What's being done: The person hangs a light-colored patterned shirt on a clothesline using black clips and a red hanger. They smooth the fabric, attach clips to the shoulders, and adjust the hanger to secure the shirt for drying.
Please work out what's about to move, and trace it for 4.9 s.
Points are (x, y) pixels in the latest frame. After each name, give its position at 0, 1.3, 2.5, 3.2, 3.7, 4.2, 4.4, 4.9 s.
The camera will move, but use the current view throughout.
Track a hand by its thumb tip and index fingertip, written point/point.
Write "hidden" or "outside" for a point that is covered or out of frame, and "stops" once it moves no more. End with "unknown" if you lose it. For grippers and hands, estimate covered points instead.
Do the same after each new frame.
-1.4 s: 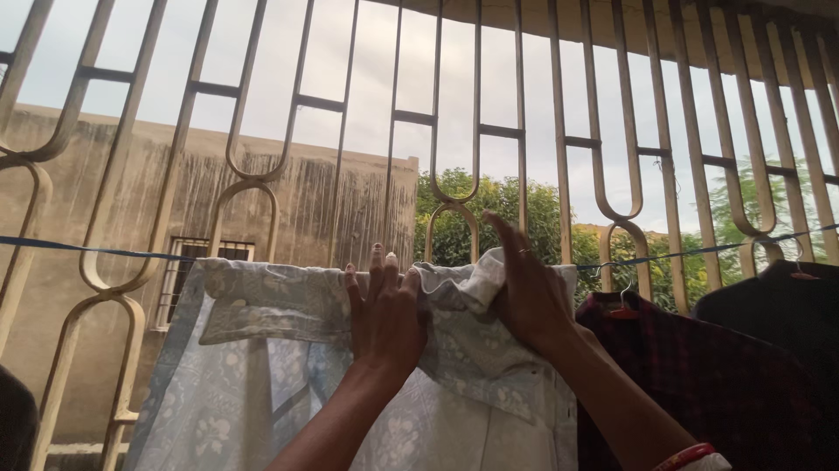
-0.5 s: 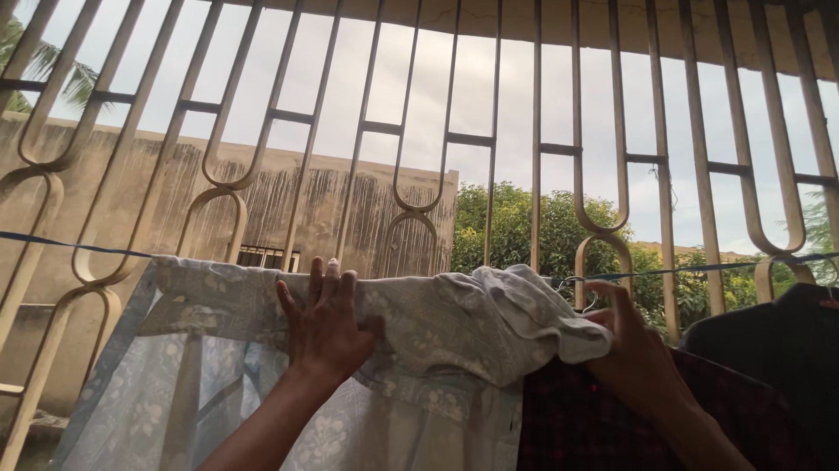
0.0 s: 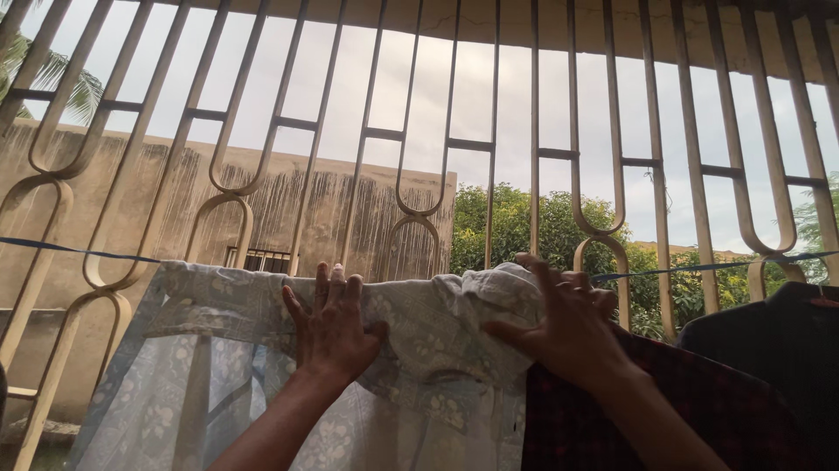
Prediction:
light grey floral shirt: (347, 373) (339, 377) (327, 382) (299, 387) (311, 391) (278, 386) (304, 387) (307, 393)
left hand: (382, 327)/(352, 277) (352, 344)/(347, 276) (200, 274)/(197, 270) (159, 369)/(163, 362) (220, 281)/(205, 256) (133, 282)/(120, 242) (166, 357)/(186, 300) (209, 289)/(202, 293)
right hand: (493, 334)/(525, 258) (379, 309)/(380, 266) (372, 320)/(379, 271) (358, 321)/(376, 265) (351, 325)/(366, 271) (347, 322)/(367, 271) (350, 330)/(366, 274) (349, 333)/(367, 276)

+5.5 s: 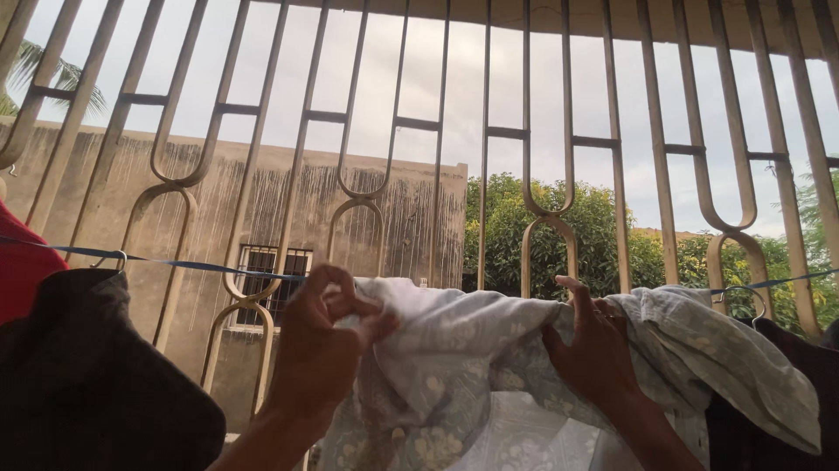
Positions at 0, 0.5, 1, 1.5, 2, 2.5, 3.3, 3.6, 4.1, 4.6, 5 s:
left hand: (391, 315)/(362, 298) (395, 282)/(366, 278) (387, 265)/(369, 235) (392, 344)/(367, 311) (396, 297)/(378, 273) (385, 260)/(374, 229) (401, 298)/(382, 277) (372, 270)/(371, 254) (349, 324)/(322, 299) (336, 351)/(362, 296) (332, 351)/(351, 291)
right hand: (544, 330)/(562, 277) (542, 332)/(560, 278) (544, 333)/(559, 281) (544, 330)/(564, 278) (542, 331)/(561, 281) (545, 330)/(563, 282) (543, 333)/(562, 284) (544, 336)/(562, 286) (545, 333)/(563, 281) (555, 323)/(547, 281) (483, 295)/(493, 263)

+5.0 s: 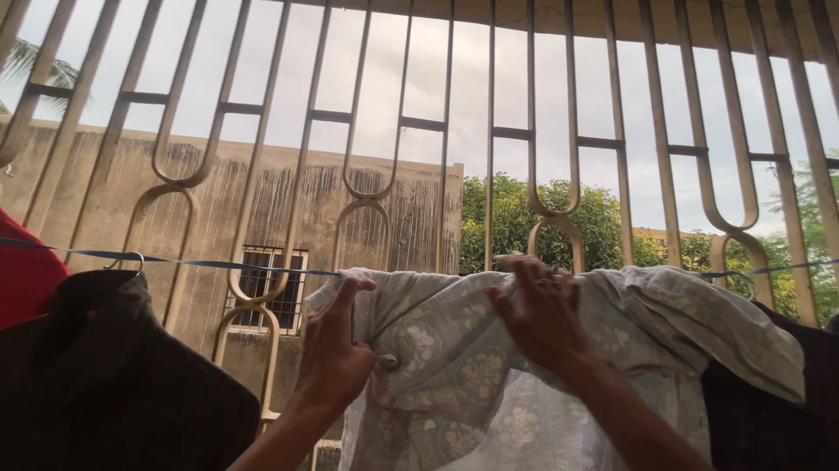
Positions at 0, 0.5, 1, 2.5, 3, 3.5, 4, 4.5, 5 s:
light grey floral shirt: (531, 373) (547, 370) (545, 374) (540, 378) (541, 369) (537, 373) (507, 365) (508, 370) (508, 372)
left hand: (352, 347)/(369, 289) (368, 325)/(349, 282) (363, 264)/(346, 230) (346, 290)/(345, 264) (327, 264)/(316, 251) (340, 295)/(315, 279) (293, 270)/(281, 247) (290, 291)/(297, 271) (303, 273)/(293, 258)
right hand: (493, 292)/(502, 262) (428, 334)/(444, 278) (431, 337)/(448, 284) (433, 345)/(450, 292) (430, 336)/(452, 287) (431, 353)/(447, 285) (524, 304)/(502, 275) (570, 315)/(556, 273) (482, 311)/(479, 257)

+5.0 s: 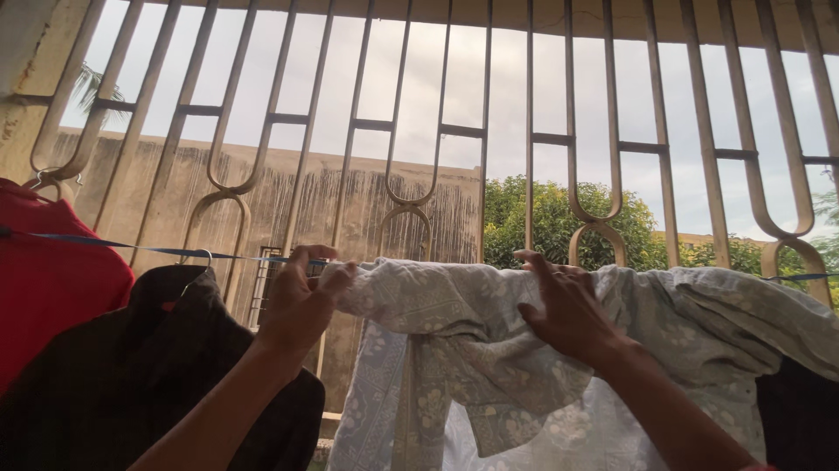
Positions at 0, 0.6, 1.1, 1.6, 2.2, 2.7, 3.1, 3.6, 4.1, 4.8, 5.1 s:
light grey floral shirt: (551, 369) (577, 369) (584, 370) (596, 357) (600, 351) (581, 338) (571, 360) (576, 355) (556, 349) (543, 371) (547, 366)
left hand: (351, 270)/(338, 255) (358, 332)/(376, 264) (428, 298)/(404, 248) (438, 287)/(427, 239) (436, 310)/(405, 276) (434, 264)/(397, 255) (414, 282)/(395, 275) (465, 284)/(441, 247) (379, 264)/(367, 234) (388, 292)/(370, 248) (373, 276)/(371, 231)
right hand: (520, 309)/(517, 255) (599, 308)/(586, 265) (595, 310)/(582, 265) (469, 316)/(483, 248) (499, 275)/(515, 224) (546, 240)/(569, 209) (551, 287)/(546, 252) (560, 297)/(562, 232) (593, 295)/(584, 259) (544, 330)/(617, 285) (567, 326)/(625, 276)

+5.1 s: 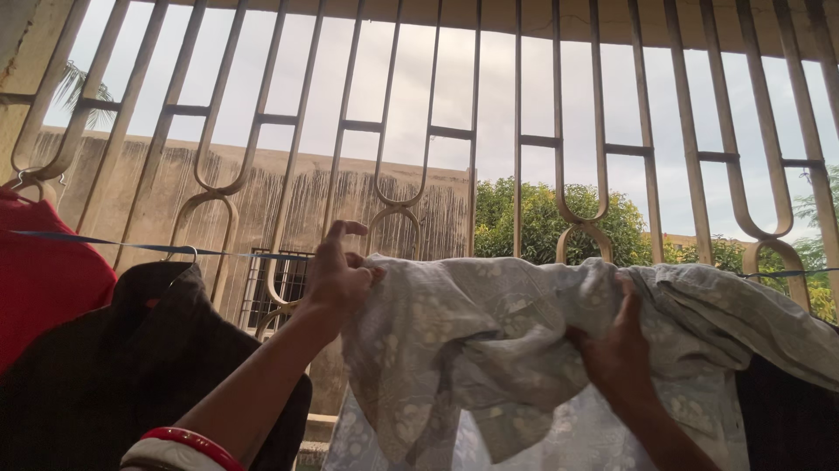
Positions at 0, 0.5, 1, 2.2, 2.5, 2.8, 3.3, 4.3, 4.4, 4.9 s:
light grey floral shirt: (540, 366) (543, 356) (538, 360) (654, 461) stops
left hand: (366, 277)/(364, 231) (391, 287)/(363, 244) (364, 265)/(362, 232) (583, 373)/(539, 304) (657, 416)/(604, 340) outside/(638, 401) outside outside outside unknown
right hand: (562, 327)/(619, 276) (602, 327)/(650, 285) (609, 328)/(597, 275) (638, 410)/(677, 339) (682, 447)/(714, 368) outside/(738, 424) outside outside outside unknown

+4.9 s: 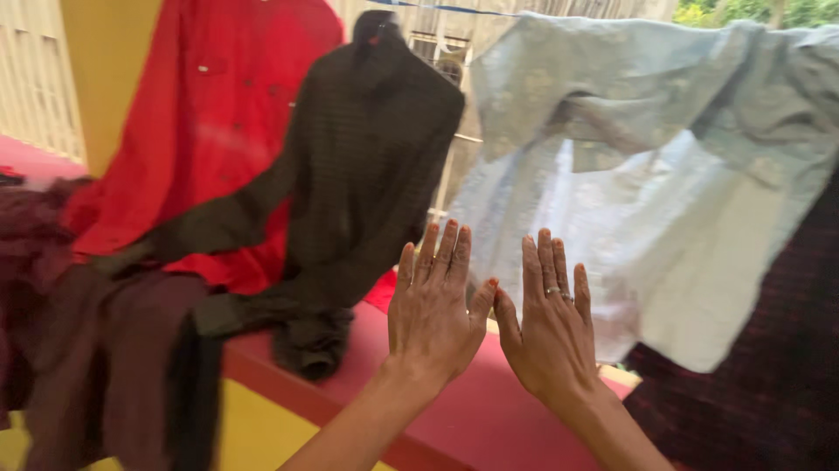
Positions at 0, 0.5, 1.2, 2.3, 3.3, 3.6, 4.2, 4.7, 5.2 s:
black clothes clip: hidden hidden hidden hidden hidden hidden (14, 185) outside (18, 121)
left hand: (494, 281)/(461, 227) (223, 240)/(188, 182) (117, 183)/(85, 140) outside (5, 175)/(17, 160) (14, 185)/(23, 176) (13, 178)/(13, 181) outside (16, 125)/(20, 121)
right hand: (498, 294)/(534, 239) (229, 243)/(257, 187) (128, 179)/(141, 141) outside (28, 189)/(49, 179) (25, 197)/(39, 195) (22, 196)/(33, 199) outside/(8, 159) (6, 144)/(32, 129)

